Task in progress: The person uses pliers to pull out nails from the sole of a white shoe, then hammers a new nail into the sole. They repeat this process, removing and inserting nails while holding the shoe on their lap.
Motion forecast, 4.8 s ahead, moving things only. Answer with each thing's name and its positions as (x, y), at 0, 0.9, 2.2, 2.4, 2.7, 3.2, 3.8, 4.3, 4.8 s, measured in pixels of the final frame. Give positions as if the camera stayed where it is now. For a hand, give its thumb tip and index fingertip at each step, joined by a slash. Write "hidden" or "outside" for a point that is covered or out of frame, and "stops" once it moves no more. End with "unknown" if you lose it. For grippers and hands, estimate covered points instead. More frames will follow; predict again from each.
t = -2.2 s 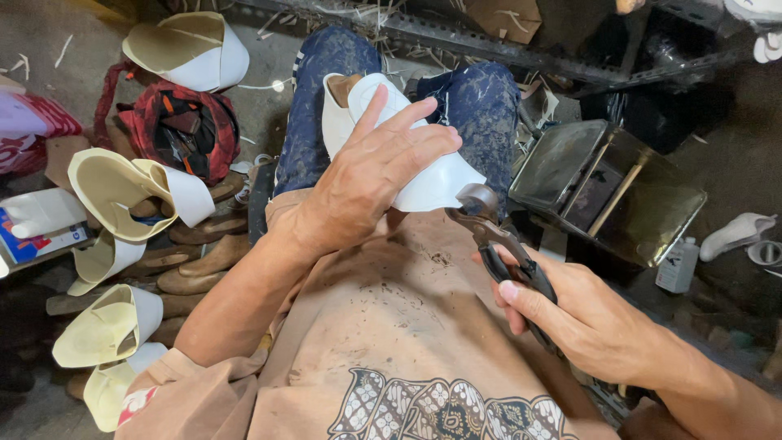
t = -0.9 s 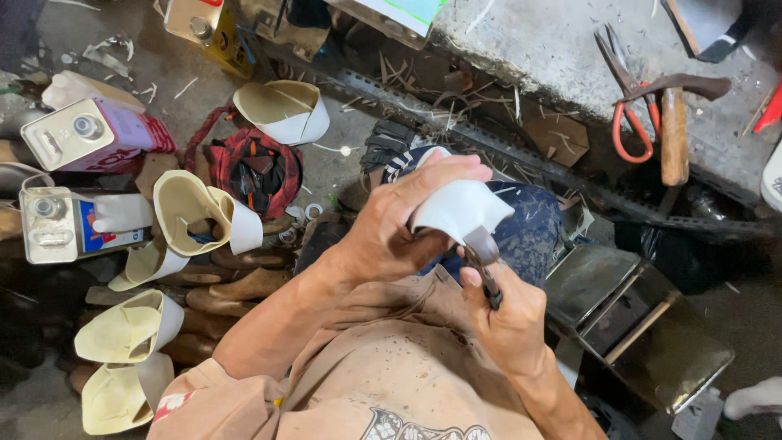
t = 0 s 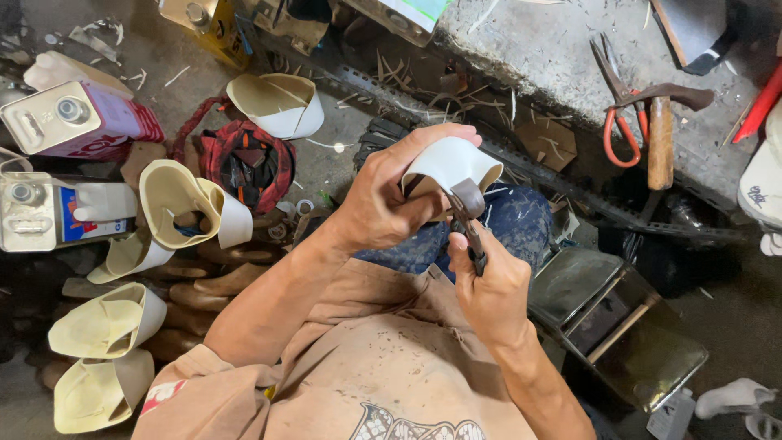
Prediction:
white shoe on a wooden last: (450, 171) (435, 212) (445, 266) (485, 255) (460, 252) (463, 253) (468, 251) (457, 253) (457, 246)
black-handled pincer pliers: (468, 222) (457, 275) (487, 353) stops
wooden-handled hammer: (660, 130) (660, 130) hidden hidden (604, 235) (547, 285) (541, 235) (498, 311) (498, 311)
left hand: (427, 207)/(470, 142) (453, 243)/(457, 188) (440, 349)/(466, 333) (505, 279)/(496, 186) (494, 208)/(496, 194) (485, 210)/(503, 200) (489, 178)/(507, 201) (487, 213)/(492, 200) (482, 206)/(492, 197)
right hand: (459, 248)/(459, 231) (460, 296)/(438, 290) unknown

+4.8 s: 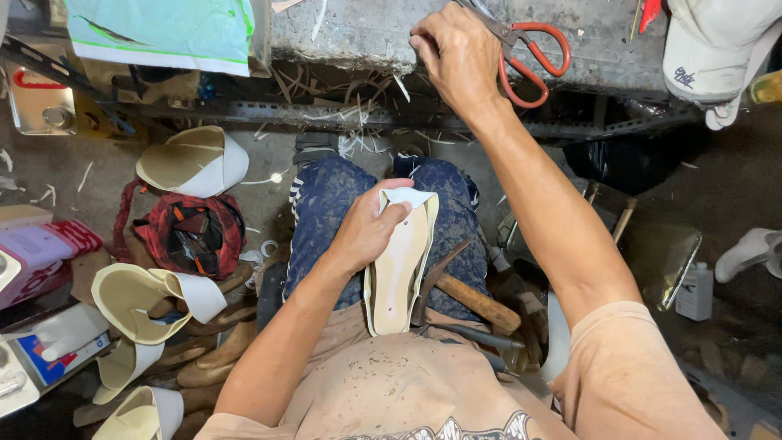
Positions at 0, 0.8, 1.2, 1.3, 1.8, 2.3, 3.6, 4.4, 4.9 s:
white shoe on a wooden last: (398, 259) (400, 264) (397, 259) (396, 265) (401, 263) (405, 265) (413, 269) (419, 228) (406, 257)
black-handled pincer pliers: (477, 339) (477, 339) (477, 339) (477, 339) (477, 339) (477, 339) (477, 339) (460, 309) (469, 302)
wooden-handled hammer: (467, 296) (467, 296) (467, 296) (467, 296) (467, 296) (538, 247) hidden hidden hidden
left hand: (405, 212)/(416, 193) (410, 224)/(419, 190) (410, 223)/(418, 190) (409, 223)/(417, 190) (402, 231)/(421, 194) (406, 236)/(424, 197) (414, 286)/(399, 234) (427, 263)/(427, 207) (420, 266)/(435, 236)
right hand: (415, 44)/(419, 39) (417, 203)/(421, 204) (412, 211)/(419, 206) (413, 212)/(420, 206) (469, 241)/(479, 247) (514, 265)/(501, 250) (537, 91)/(542, 100) (456, 351)/(458, 357) (478, 341)/(477, 308)

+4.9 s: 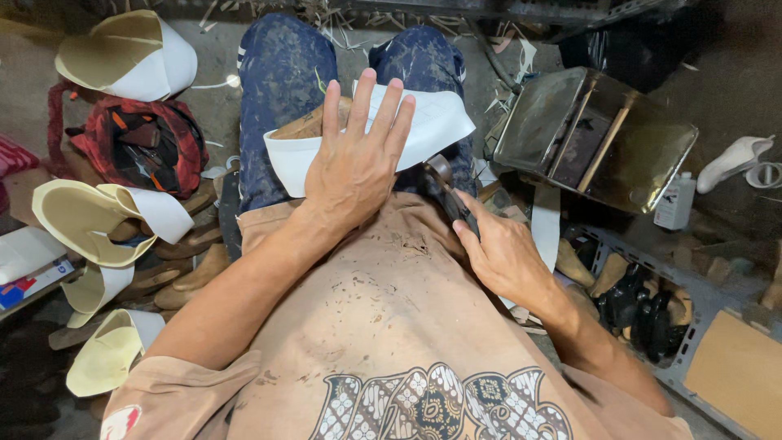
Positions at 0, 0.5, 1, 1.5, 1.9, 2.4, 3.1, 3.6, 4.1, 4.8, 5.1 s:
white shoe on a wooden last: (376, 132) (385, 118) (387, 86) (400, 79) (394, 95) (389, 97) (380, 112) (412, 61) (349, 96) (358, 112) (364, 130)
black-handled pincer pliers: (451, 196) (450, 169) (434, 122) (441, 119) (438, 157) (433, 155) (455, 119) (503, 137) (381, 183) (391, 195) (398, 218)
left hand: (393, 143)/(411, 104) (398, 160)/(403, 85) (404, 110)/(418, 65) (409, 102)/(430, 53) (414, 131)/(434, 58) (421, 111)/(415, 78) (406, 112)/(419, 96) (411, 93)/(426, 7) (313, 138)/(287, 99) (327, 172)/(314, 144) (333, 189)/(335, 168)
right hand: (460, 232)/(459, 200) (455, 211)/(455, 193) (437, 157)/(437, 163) (450, 155)/(449, 168) (443, 187)/(448, 197) (439, 179)/(443, 183) (450, 162)/(471, 125) (481, 165)/(492, 132) (391, 218)/(384, 197) (403, 229)/(391, 213) (406, 252)/(402, 244)

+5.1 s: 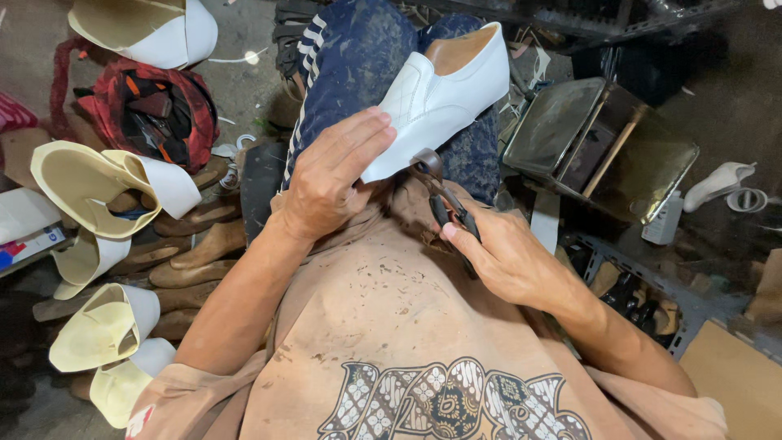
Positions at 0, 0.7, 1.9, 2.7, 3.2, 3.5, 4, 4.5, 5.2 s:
white shoe on a wooden last: (434, 104) (429, 42) (435, 41) (442, 56) (439, 70) (440, 70) (437, 66) (424, 71) (425, 41)
black-handled pincer pliers: (442, 199) (435, 117) (429, 113) (425, 148) (426, 152) (420, 110) (437, 121) (653, 138) (517, 139)
left hand: (391, 162)/(400, 139) (383, 83)/(373, 47) (383, 80)/(381, 38) (378, 144)/(385, 65) (403, 89)/(389, 77) (392, 103)/(388, 92) (383, 111)/(396, 67) (366, 96)/(367, 46) (392, 200)/(376, 52)
right hand: (451, 232)/(442, 226) (446, 146)/(438, 130) (441, 141)/(430, 132) (434, 170)/(436, 166) (433, 187)/(426, 186) (446, 157)/(437, 122) (445, 157)/(465, 101) (528, 163)/(566, 158) (486, 151)/(487, 152)

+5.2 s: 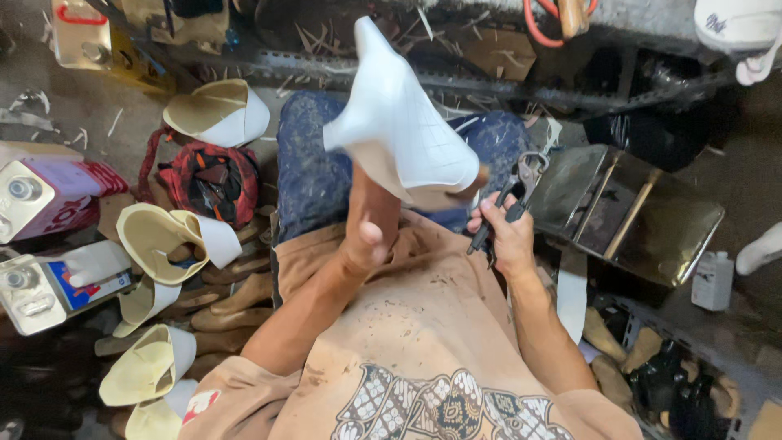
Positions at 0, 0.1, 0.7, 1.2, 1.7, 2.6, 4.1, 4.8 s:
white shoe on a wooden last: (401, 128) (411, 176) (396, 170) (404, 174) (402, 180) (401, 174) (412, 185) (424, 172)
black-handled pincer pliers: (513, 198) (515, 198) (513, 195) (482, 170) (471, 134) (548, 156) (546, 157) (519, 115)
left hand: (376, 247)/(367, 136) (324, 145)/(359, 103) (340, 149)/(404, 136) (356, 150)/(421, 145) (370, 158)/(424, 153) (348, 148)/(416, 140) (366, 162)/(437, 152) (397, 203)/(393, 190)
right hand: (485, 209)/(487, 209) (487, 207)/(489, 209) (486, 207)/(486, 209) (439, 204)/(453, 194) (462, 151)/(467, 151) (533, 158)/(525, 158) (531, 160)/(522, 158) (465, 153)/(485, 141)

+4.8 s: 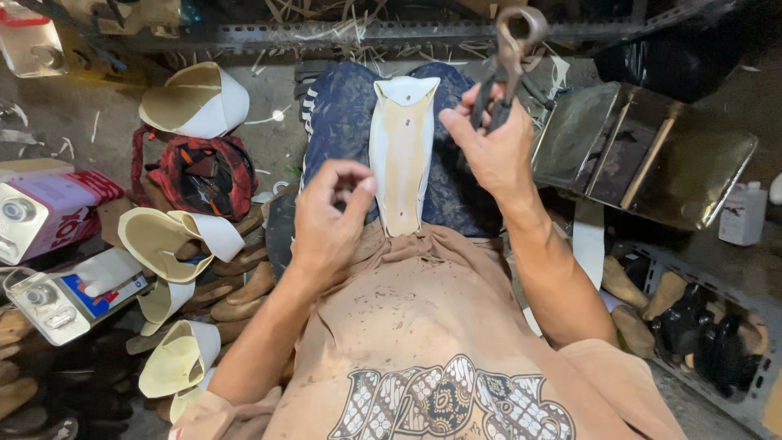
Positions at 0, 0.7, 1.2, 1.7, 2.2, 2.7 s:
white shoe on a wooden last: (402, 153) (410, 161) (401, 149) (374, 108) (396, 141) (400, 157)
black-handled pincer pliers: (505, 71) (491, 63) (487, 79) (415, 211) (443, 240) (457, 252)
left hand: (376, 191)/(371, 177) (424, 112)/(414, 95) (410, 140)/(404, 105) (371, 138)/(339, 75) (389, 184)/(379, 144) (401, 217)/(398, 173)
right hand: (447, 123)/(469, 106) (437, 114)/(449, 106) (447, 108)/(447, 101) (421, 254)/(382, 242) (454, 276)/(400, 261) (461, 282)/(446, 293)

